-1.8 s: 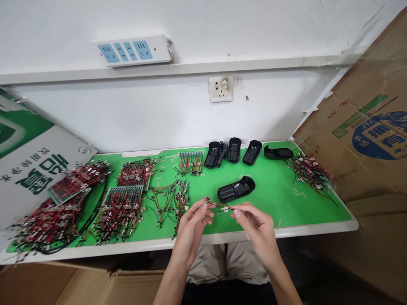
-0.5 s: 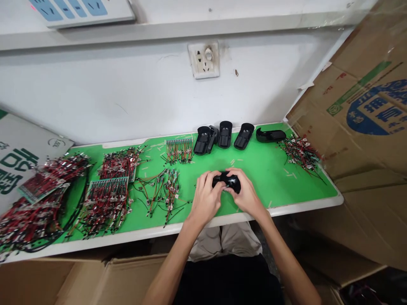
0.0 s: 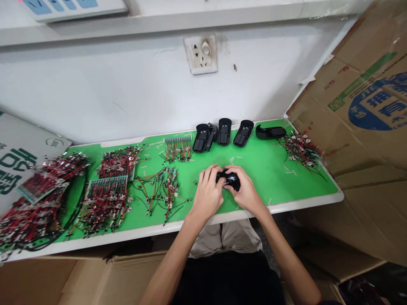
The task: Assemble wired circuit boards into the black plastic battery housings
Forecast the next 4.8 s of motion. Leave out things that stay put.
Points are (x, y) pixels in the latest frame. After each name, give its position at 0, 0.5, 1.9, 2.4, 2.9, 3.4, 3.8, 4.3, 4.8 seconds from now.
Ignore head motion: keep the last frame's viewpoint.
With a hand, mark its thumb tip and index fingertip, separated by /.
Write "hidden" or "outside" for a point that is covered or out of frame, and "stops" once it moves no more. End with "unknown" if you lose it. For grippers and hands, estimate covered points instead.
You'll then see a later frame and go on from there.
black plastic battery housing: (211, 136) (211, 136) (211, 136) (211, 136) (211, 136) (211, 136) (212, 145) (224, 180) (223, 180)
small circuit board with red and black wires: hidden hidden (173, 173) (147, 173) (144, 172) (175, 185) (182, 175) (213, 182) hidden
left hand: (218, 187)/(226, 182) (223, 183)/(225, 168) (175, 172)/(171, 169) (149, 169)/(145, 165) (145, 172)/(143, 164) (176, 181)/(177, 173) (183, 179)/(184, 172) (211, 192)/(219, 187) (222, 188)/(227, 186)

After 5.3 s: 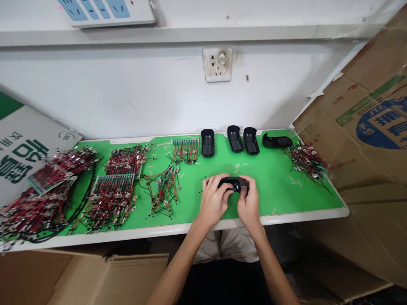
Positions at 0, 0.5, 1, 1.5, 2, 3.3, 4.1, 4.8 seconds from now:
black plastic battery housing: (251, 141) (251, 141) (251, 141) (251, 141) (251, 141) (251, 141) (251, 141) (251, 149)
small circuit board with red and black wires: hidden hidden hidden hidden hidden (171, 175) (131, 175) (145, 176)
left hand: (230, 191)/(234, 189) (229, 191)/(234, 190) (229, 190)/(234, 190) (229, 191)/(234, 191) (229, 189)/(234, 187) (175, 173)/(171, 173) (134, 166)/(131, 165) (151, 170)/(147, 173)

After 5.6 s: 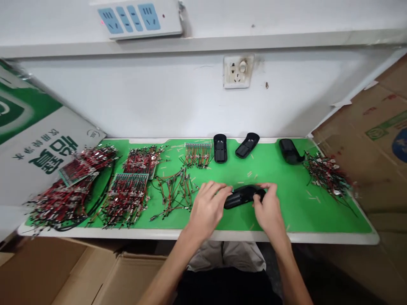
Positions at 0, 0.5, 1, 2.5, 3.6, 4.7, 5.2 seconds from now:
black plastic battery housing: (244, 196) (245, 190) (245, 191) (243, 186) (246, 188) (244, 189) (241, 190)
left hand: (227, 195)/(232, 190) (243, 196)/(247, 194) (244, 196)/(247, 194) (224, 197)/(216, 175) (224, 196)/(226, 192) (224, 193)/(222, 185) (224, 193)/(224, 192)

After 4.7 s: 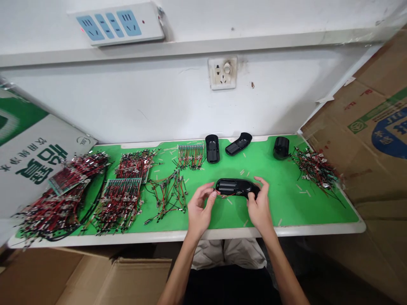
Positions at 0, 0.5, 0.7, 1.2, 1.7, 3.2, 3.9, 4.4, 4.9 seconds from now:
left hand: (216, 193)/(214, 186) (216, 193)/(217, 192) (218, 195)/(218, 194) (215, 206)/(221, 204) (215, 206)/(221, 202) (248, 223)/(248, 222) (258, 216)/(256, 216) (256, 209)/(257, 212) (250, 212)/(254, 216)
right hand: (252, 193)/(254, 178) (247, 190)/(254, 180) (230, 201)/(226, 192) (232, 201)/(221, 198) (232, 205)/(227, 205) (253, 218)/(249, 217) (255, 211)/(253, 216) (254, 205)/(254, 211) (248, 208)/(249, 214)

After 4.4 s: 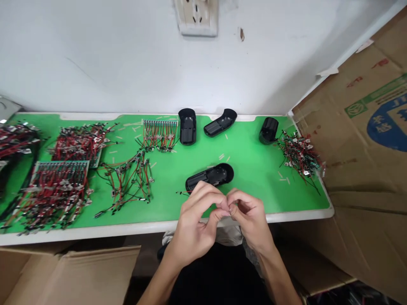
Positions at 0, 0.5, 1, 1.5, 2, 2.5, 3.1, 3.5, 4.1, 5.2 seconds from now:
left hand: (226, 208)/(227, 213) (219, 211)/(222, 218) (219, 208)/(223, 212) (221, 205)/(225, 211) (223, 209)/(227, 214) (231, 214)/(234, 216) (223, 212)/(229, 212) (221, 213)/(226, 218) (220, 221)/(216, 223) (181, 241)/(179, 249)
right hand: (225, 204)/(225, 209) (217, 207)/(219, 213) (223, 200)/(220, 207) (222, 200)/(223, 209) (221, 201)/(222, 210) (226, 204)/(227, 217) (226, 200)/(225, 211) (220, 206)/(221, 217) (213, 214)/(213, 220) (190, 227)/(182, 241)

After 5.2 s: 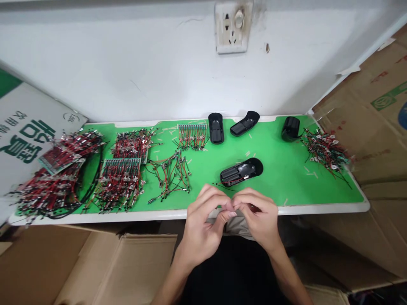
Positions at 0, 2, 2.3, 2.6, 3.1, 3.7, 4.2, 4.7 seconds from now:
black plastic battery housing: (216, 128) (216, 128) (216, 128) (216, 128) (220, 140) (228, 147) (232, 147) (232, 147)
small circuit board with red and black wires: hidden (208, 170) (214, 174) (215, 170) (163, 144) hidden hidden hidden
left hand: (233, 208)/(233, 214) (204, 181)/(204, 182) (217, 178)/(215, 173) (214, 170)/(216, 169) (167, 143)/(163, 137) (232, 155)/(233, 156) (230, 151)/(232, 153) (226, 153)/(231, 154)

